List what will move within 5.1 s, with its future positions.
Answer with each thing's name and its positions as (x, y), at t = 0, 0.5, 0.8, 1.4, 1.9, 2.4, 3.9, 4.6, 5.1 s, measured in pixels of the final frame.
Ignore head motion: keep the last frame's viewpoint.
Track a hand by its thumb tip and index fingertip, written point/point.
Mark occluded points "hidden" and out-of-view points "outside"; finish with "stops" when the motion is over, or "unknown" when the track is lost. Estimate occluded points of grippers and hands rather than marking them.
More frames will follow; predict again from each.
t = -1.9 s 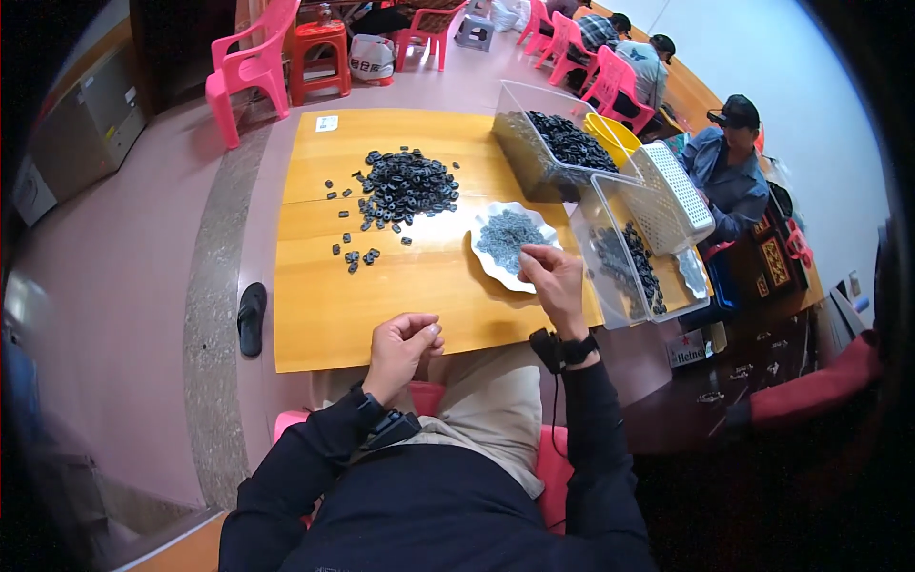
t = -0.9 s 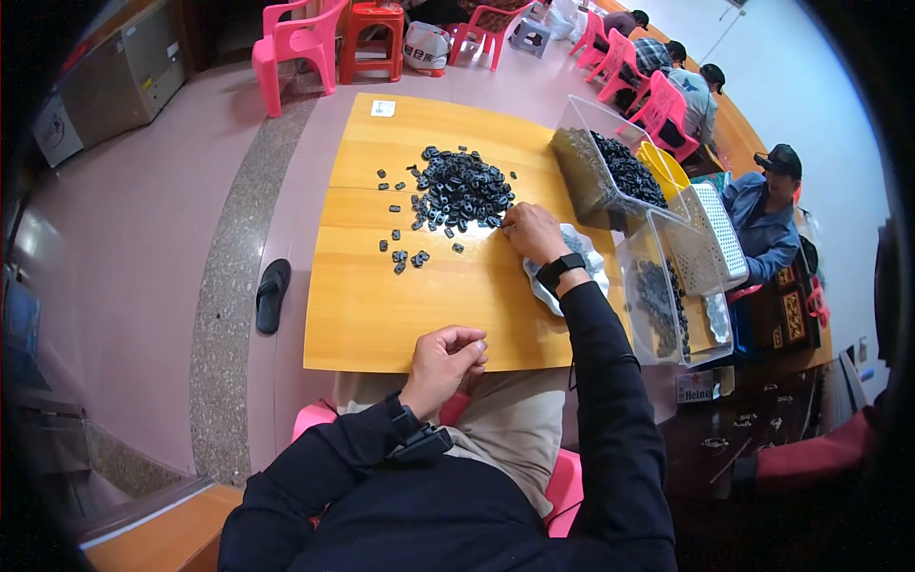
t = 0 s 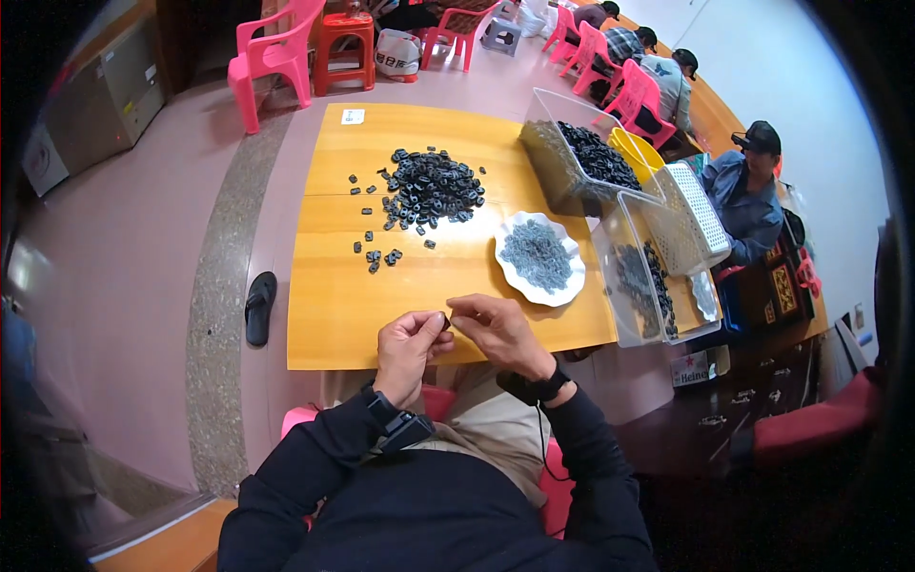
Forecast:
tiny metal spring: hidden hidden hidden (552, 271) (494, 298) (459, 323) (458, 328) stops
left hand: (437, 317)/(444, 318) (441, 323)/(445, 318) (441, 324)/(445, 316) (439, 322)/(443, 313) (439, 323)/(441, 319) (445, 329)/(450, 317) stops
right hand: (461, 317)/(456, 305) (528, 271)/(530, 260) (526, 268)/(528, 264) (537, 267)/(538, 265) (497, 301)/(495, 302) (465, 326)/(461, 324) (467, 327)/(462, 327) (464, 331)/(460, 329) (460, 333)/(457, 331)

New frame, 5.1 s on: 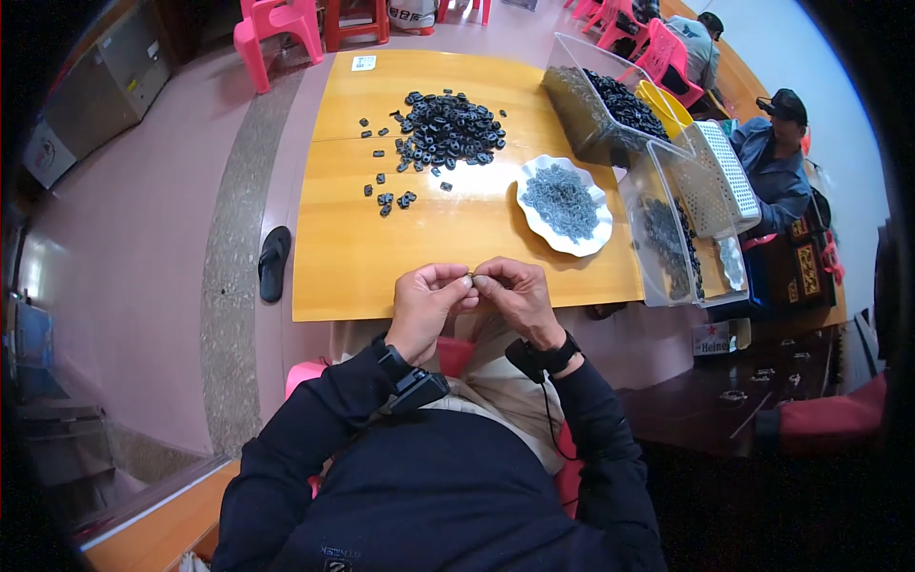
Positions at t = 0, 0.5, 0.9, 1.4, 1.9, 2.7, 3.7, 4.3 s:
small black plastic piece: (472, 279) (458, 263) (458, 261) (458, 260) (460, 262) stops
small black plastic piece: hidden hidden hidden (469, 186) (476, 212) (483, 255) (486, 255) (477, 263)
left hand: (465, 279)/(467, 272) (452, 265)/(453, 258) (452, 265)/(451, 256) (453, 262)/(453, 254) (455, 264)/(455, 257) (455, 265)/(455, 259) stops
right hand: (479, 281)/(476, 279) (478, 224)/(474, 226) (459, 172)/(456, 160) (473, 190)/(472, 185) (482, 218)/(480, 213) (493, 256)/(484, 247) (492, 260)/(485, 244) (487, 265)/(479, 254)

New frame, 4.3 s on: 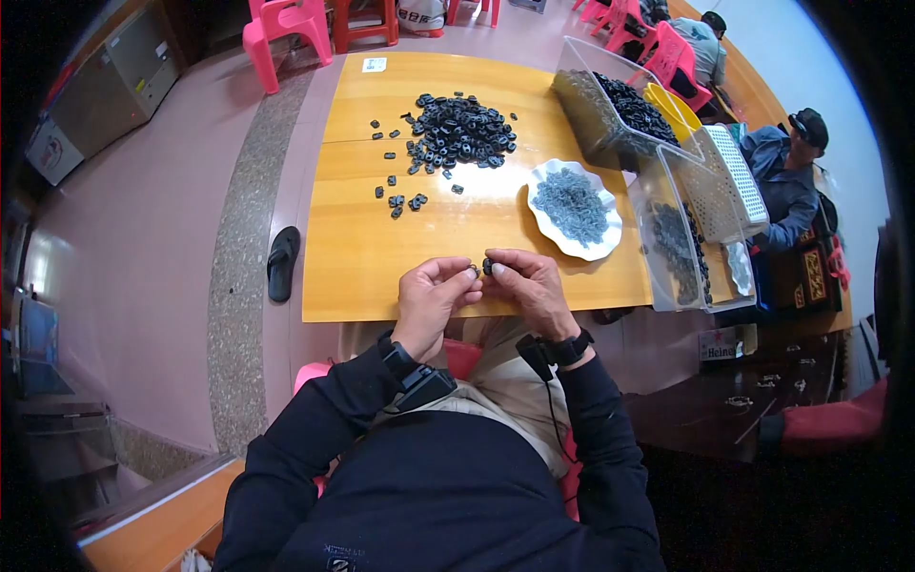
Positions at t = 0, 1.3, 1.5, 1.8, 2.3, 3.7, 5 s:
small black plastic piece: (473, 270) (478, 275) (478, 276) (483, 277) (488, 281) hidden hidden
right hand: (497, 268)/(489, 257) (492, 281)/(485, 263) (492, 281)/(484, 263) (493, 283)/(485, 266) (498, 286)/(490, 270) (567, 263)/(566, 250) (473, 200)/(475, 198)

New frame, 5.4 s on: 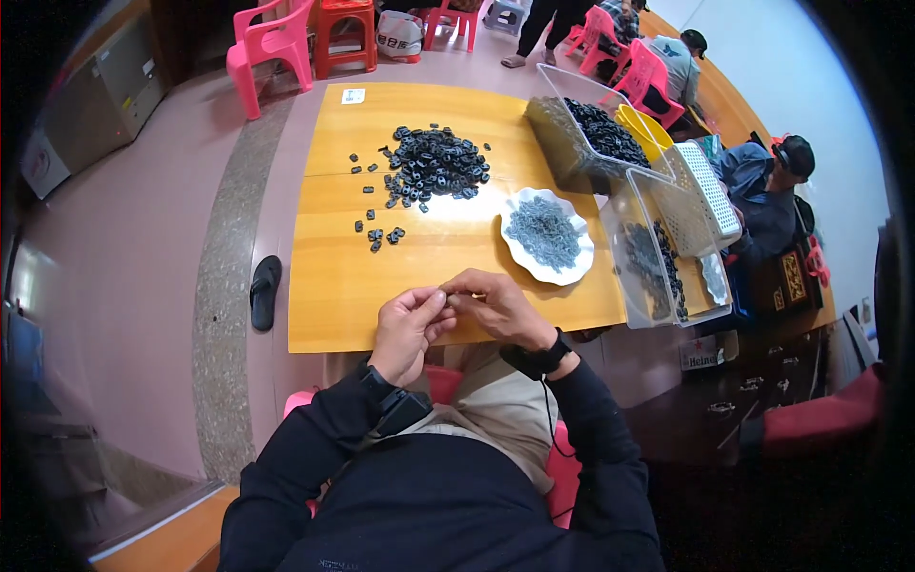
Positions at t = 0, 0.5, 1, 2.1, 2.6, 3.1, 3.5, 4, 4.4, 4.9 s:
small black plastic piece: (446, 296) (450, 293) (451, 296) (450, 297) (455, 298) (458, 305) (465, 310) stops
tiny metal spring: hidden hidden hidden hidden (563, 249) (569, 254) (508, 274) (467, 309) stops
left hand: (437, 294)/(444, 293) (445, 299)/(449, 292) (443, 297)/(449, 295) (445, 297)/(452, 293) (447, 301)/(454, 294) (452, 307)/(456, 301) (458, 312)/(463, 304) stops
right hand: (454, 298)/(449, 290) (531, 245)/(533, 237) (535, 243)/(539, 243) (550, 240)/(548, 237) (548, 244)/(550, 242) (554, 247)/(555, 247) (513, 275)/(507, 274) (472, 310)/(468, 308) (475, 309)/(467, 314) (479, 313)/(470, 315)

